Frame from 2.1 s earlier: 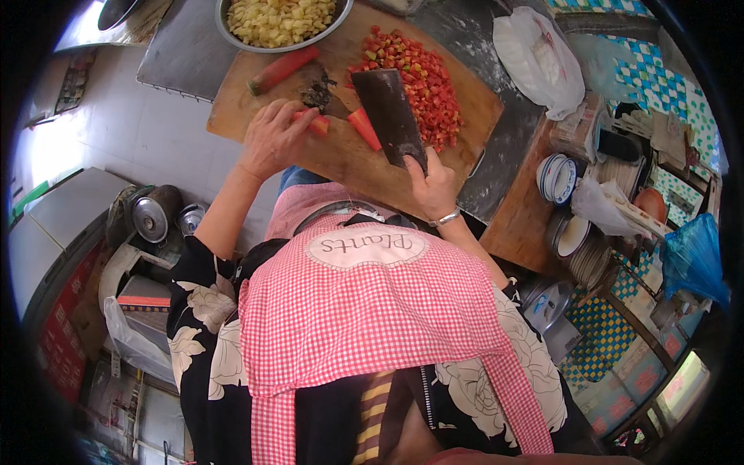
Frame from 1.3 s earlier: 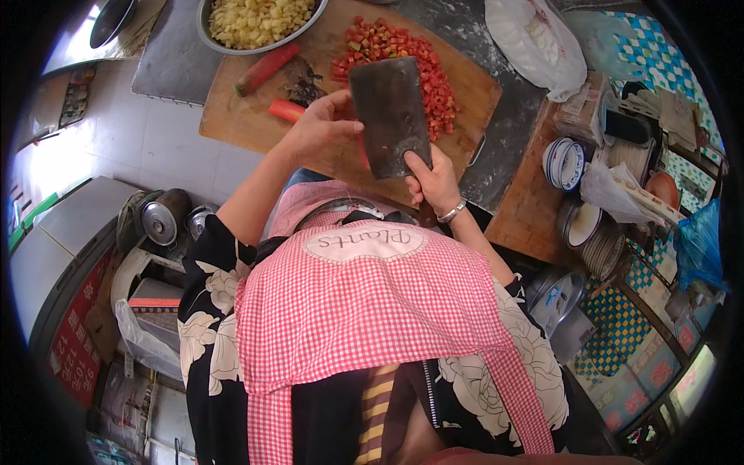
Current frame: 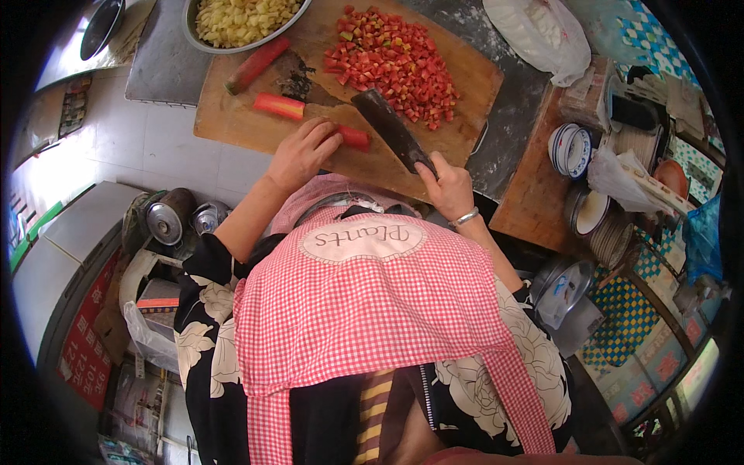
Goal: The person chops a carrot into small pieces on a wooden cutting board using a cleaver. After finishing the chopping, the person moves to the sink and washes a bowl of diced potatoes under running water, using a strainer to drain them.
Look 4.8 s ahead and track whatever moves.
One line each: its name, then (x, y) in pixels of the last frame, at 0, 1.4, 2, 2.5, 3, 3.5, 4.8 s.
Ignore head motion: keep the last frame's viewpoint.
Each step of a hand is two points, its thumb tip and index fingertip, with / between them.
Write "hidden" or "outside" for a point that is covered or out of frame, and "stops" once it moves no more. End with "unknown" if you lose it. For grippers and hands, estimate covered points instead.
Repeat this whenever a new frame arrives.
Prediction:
steel cleaver with wooden handle: (389, 129) (370, 137) (370, 144) (360, 141) (398, 116) (374, 135) (384, 112)
short red carrot half: (346, 135) (357, 138) (357, 139) (362, 126) (355, 120) (336, 121) (345, 121)
left hand: (326, 151)/(338, 136) (336, 157)/(345, 144) (332, 158)/(341, 146) (331, 158)/(338, 147) (361, 146)/(360, 136) (349, 143)/(353, 122) (339, 144)/(335, 111)
right hand: (418, 166)/(431, 168) (399, 164)/(407, 161) (404, 174)/(413, 168) (394, 166)/(400, 163) (425, 156)/(435, 155) (410, 172)/(418, 164) (418, 144)/(431, 146)

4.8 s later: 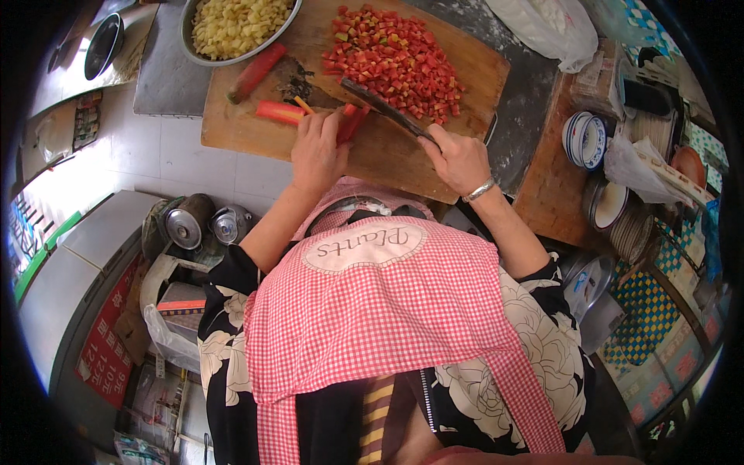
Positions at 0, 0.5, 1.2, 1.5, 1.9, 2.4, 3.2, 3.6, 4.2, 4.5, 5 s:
steel cleaver with wooden handle: (387, 110) (387, 113) (378, 116) (362, 127) (359, 124) (357, 130) (351, 124) (351, 127) (346, 131) (347, 131) (376, 108)
short red carrot half: (350, 122) (354, 126) (358, 126) (356, 129) (355, 133) (352, 138) (352, 133) hidden hidden hidden (356, 126)
left hand: (345, 145)/(338, 112) (344, 153)/(334, 123) (348, 146)/(350, 128) (349, 145)/(355, 123) (349, 146)/(354, 129) (347, 145)/(354, 132) (347, 142)/(349, 135) (340, 150)/(348, 137) (340, 150)/(347, 142) (341, 154)/(343, 147) (352, 139)/(356, 128)
right hand: (423, 141)/(437, 142) (422, 143)/(437, 145) (414, 150)/(426, 150) (417, 167)/(408, 146) (412, 163)/(405, 145) (411, 166)/(407, 156) (398, 159)/(402, 154) (397, 158)/(400, 155) (390, 163)/(396, 160) (389, 166)/(395, 162) (406, 144)/(419, 142)

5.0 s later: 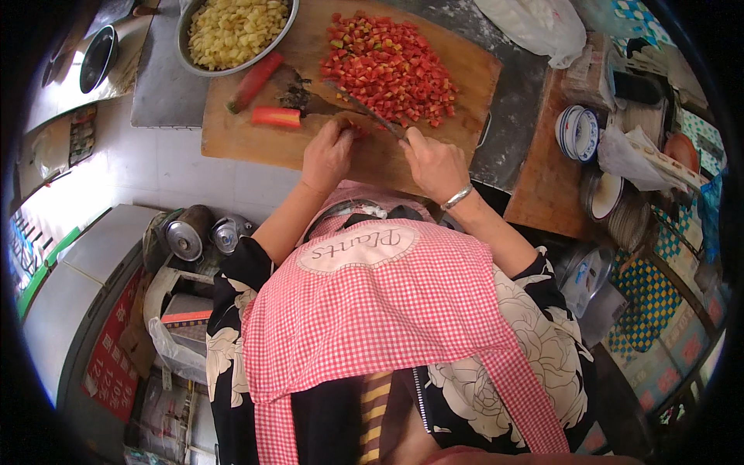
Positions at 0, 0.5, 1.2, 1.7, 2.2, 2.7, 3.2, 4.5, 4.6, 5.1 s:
steel cleaver with wooden handle: (373, 113) (365, 127) (352, 135) (354, 135) (349, 140) (347, 143) (353, 131) (409, 138) (409, 140) (385, 153)
short red carrot half: (353, 131) (351, 130) hidden hidden hidden hidden (335, 138) hidden hidden hidden
left hand: (351, 144)/(354, 133) (344, 147)/(352, 136) (339, 150)/(345, 140) (338, 152)/(342, 142) (332, 158)/(340, 145) (333, 158)/(340, 147) (331, 158)/(337, 148) (399, 117)/(413, 104) (404, 118)/(416, 104) (366, 93)/(370, 80)
right hand: (404, 147)/(417, 144) (401, 157)/(409, 155) (390, 167)/(400, 164) (382, 164)/(394, 161) (387, 168)/(396, 167) (387, 168)/(399, 167) (392, 167)/(405, 165) (456, 137)/(460, 141) (454, 139)/(459, 143) (438, 158)/(444, 153)

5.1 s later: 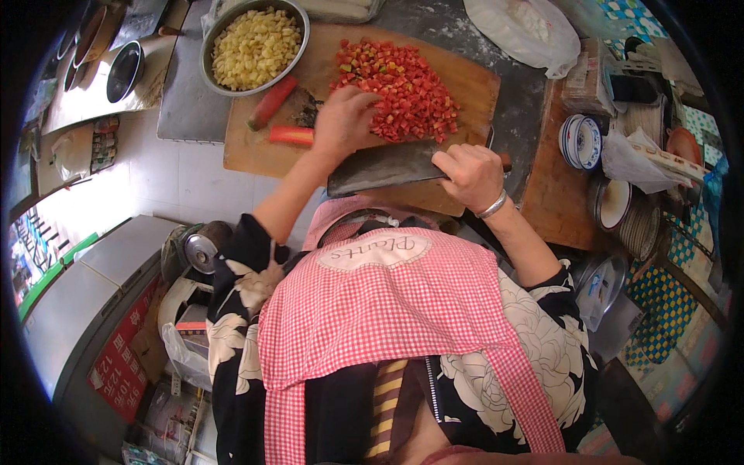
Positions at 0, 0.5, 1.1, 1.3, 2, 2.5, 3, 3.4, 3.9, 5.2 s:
steel cleaver with wooden handle: (392, 167) (398, 146) (368, 159) (360, 153) (346, 155) (376, 131) (368, 138) (361, 141) (356, 144) (354, 149)
short red carrot half: (292, 136) (310, 142) (349, 152) (351, 155) (355, 151) (350, 168) (357, 146) (359, 148) (356, 152) (351, 157)
left hand: (373, 113)/(377, 101) (305, 159)/(311, 143) (342, 175)/(350, 160) (342, 175)/(349, 164) (341, 176)/(348, 165) (346, 169)/(355, 158) (353, 166)/(358, 154) (352, 168)/(358, 158) (350, 170)/(354, 160) (348, 173)/(352, 165)
right hand: (441, 171)/(446, 165) (427, 165)/(440, 162) (407, 183)/(415, 176) (395, 175)/(402, 167) (377, 176)/(388, 171) (409, 161)/(420, 157) (403, 163)/(410, 155) (398, 166)/(397, 159) (390, 170)/(397, 165) (386, 173)/(393, 167)

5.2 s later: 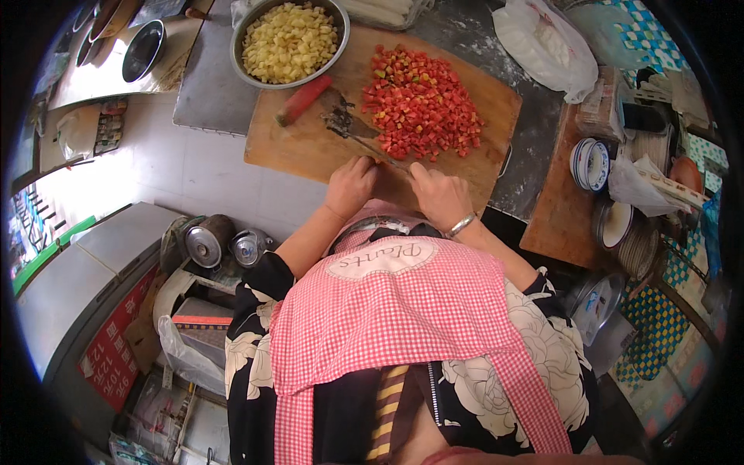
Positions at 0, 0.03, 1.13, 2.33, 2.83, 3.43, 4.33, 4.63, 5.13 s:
steel cleaver with wooden handle: (380, 155) (375, 154) (371, 159) (395, 165) (389, 92) (428, 130) (468, 85) (436, 154) (418, 158)
long red carrot piece with stem end: (305, 100) (305, 100) (305, 100) (304, 100) (330, 150) (360, 114) (360, 114) (366, 119) (390, 157)
pile of diced red carrot: (421, 103) (421, 103) (421, 103) (420, 105) (407, 94) stops
left hand: (371, 178)/(375, 170) (370, 179)/(375, 170) (365, 179)/(370, 172) (296, 121)/(287, 100) (312, 163)/(315, 141) (400, 146)/(419, 125) (385, 132)/(402, 104) (343, 134)/(356, 113) (380, 180)/(392, 165)
right hand: (411, 182)/(418, 176) (410, 184)/(417, 178) (407, 188)/(416, 183) (431, 171)/(439, 163) (424, 114)/(435, 110) (468, 136)/(464, 134) (480, 130)/(482, 143) (469, 179)/(482, 186) (453, 188)/(462, 190)

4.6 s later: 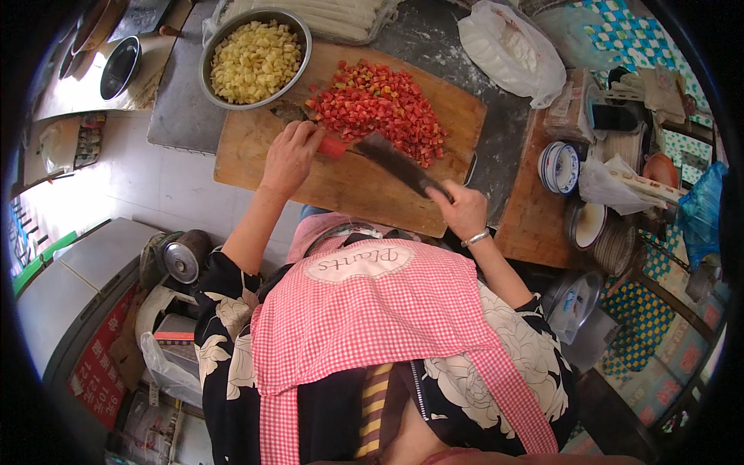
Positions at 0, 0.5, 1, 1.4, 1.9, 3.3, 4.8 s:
steel cleaver with wooden handle: (399, 166) (380, 171) (380, 175) (372, 168) (356, 157) (351, 154) (385, 170)
long red carrot piece with stem end: (319, 141) (341, 177) (306, 175) (297, 169) (301, 175) (293, 181) (344, 190)
left hand: (308, 150)/(319, 129) (345, 195)/(355, 180) (350, 192)/(359, 179) (351, 196)/(359, 182) (351, 193)/(359, 179) (351, 194)/(359, 179) (328, 188)/(337, 173)
right hand: (432, 189)/(447, 196) (416, 200)/(425, 201) (415, 208)/(425, 201) (407, 198)/(419, 190) (383, 188)/(395, 183) (377, 187)/(391, 178) (413, 200)/(426, 199)

